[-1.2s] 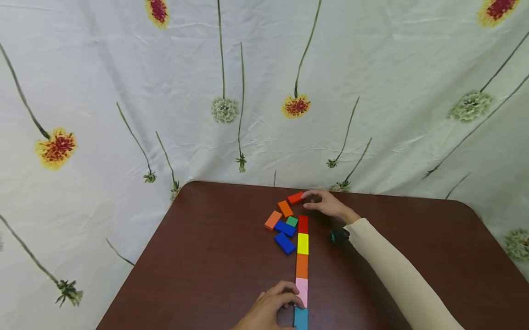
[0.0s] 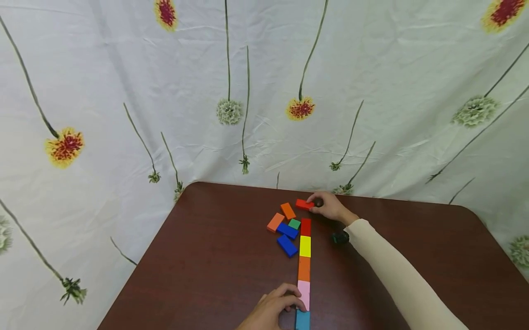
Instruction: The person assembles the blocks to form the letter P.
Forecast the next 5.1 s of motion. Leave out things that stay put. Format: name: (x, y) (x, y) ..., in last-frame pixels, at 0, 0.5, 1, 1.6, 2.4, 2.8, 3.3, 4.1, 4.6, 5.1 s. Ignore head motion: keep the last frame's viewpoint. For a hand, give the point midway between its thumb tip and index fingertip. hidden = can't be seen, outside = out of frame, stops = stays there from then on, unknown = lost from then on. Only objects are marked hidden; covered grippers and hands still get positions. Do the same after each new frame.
red rectangular block: (305, 204) (321, 213) (322, 224) stops
right hand: (298, 206) (315, 214) (316, 226) (314, 225) (313, 225) (314, 225) (314, 225) (308, 217) (286, 227) (276, 242)

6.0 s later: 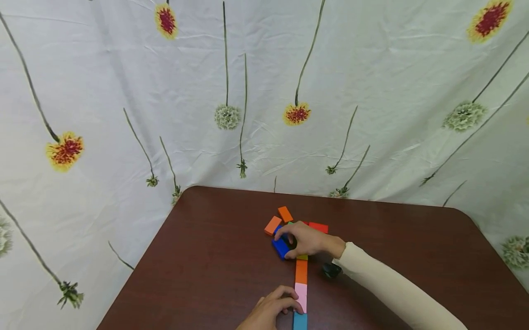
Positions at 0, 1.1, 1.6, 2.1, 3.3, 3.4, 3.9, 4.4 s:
blue rectangular block: (282, 247) (338, 232) stops
right hand: (269, 248) (326, 231) (329, 233) (329, 230) (326, 229) stops

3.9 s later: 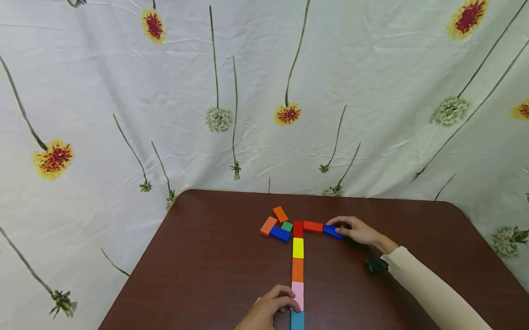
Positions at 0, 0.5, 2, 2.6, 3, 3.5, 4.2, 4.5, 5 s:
right hand: (320, 227) (320, 227) (320, 227) (319, 222) (311, 217) (297, 213) (280, 213) (277, 212) (273, 215)

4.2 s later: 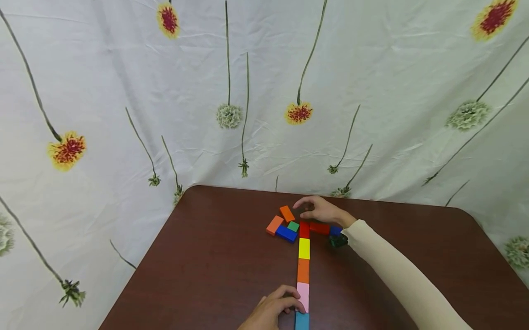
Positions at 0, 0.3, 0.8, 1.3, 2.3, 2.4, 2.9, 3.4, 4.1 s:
orange rectangular block: (287, 214) (287, 214) (287, 214) (285, 212) (297, 205) (300, 205) (321, 216) (352, 235) (362, 251)
right hand: (287, 212) (284, 211) (279, 214) (277, 213) (287, 208) (290, 207) (312, 218) (341, 236) (353, 251)

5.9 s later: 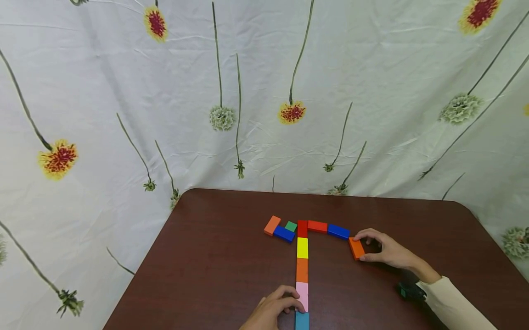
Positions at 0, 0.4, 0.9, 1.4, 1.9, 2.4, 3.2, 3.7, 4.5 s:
right hand: (346, 247) (345, 247) (344, 247) (344, 247) (345, 247) (346, 244) (316, 233) (288, 228) (258, 227)

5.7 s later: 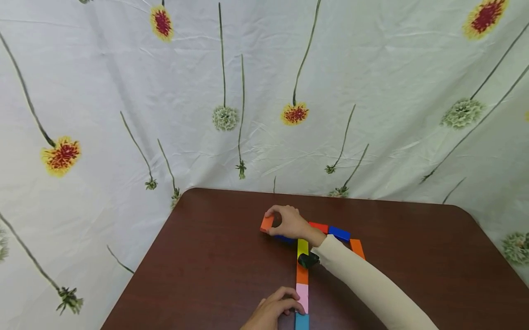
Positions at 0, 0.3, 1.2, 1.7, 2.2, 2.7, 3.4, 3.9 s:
salmon-orange rectangular block: (267, 224) (281, 225) (347, 271) (360, 284) (360, 285) (359, 280) (359, 274) (358, 270)
right hand: (257, 224) (271, 225) (331, 270) (342, 283) (347, 281) (350, 280) (351, 274) (352, 271)

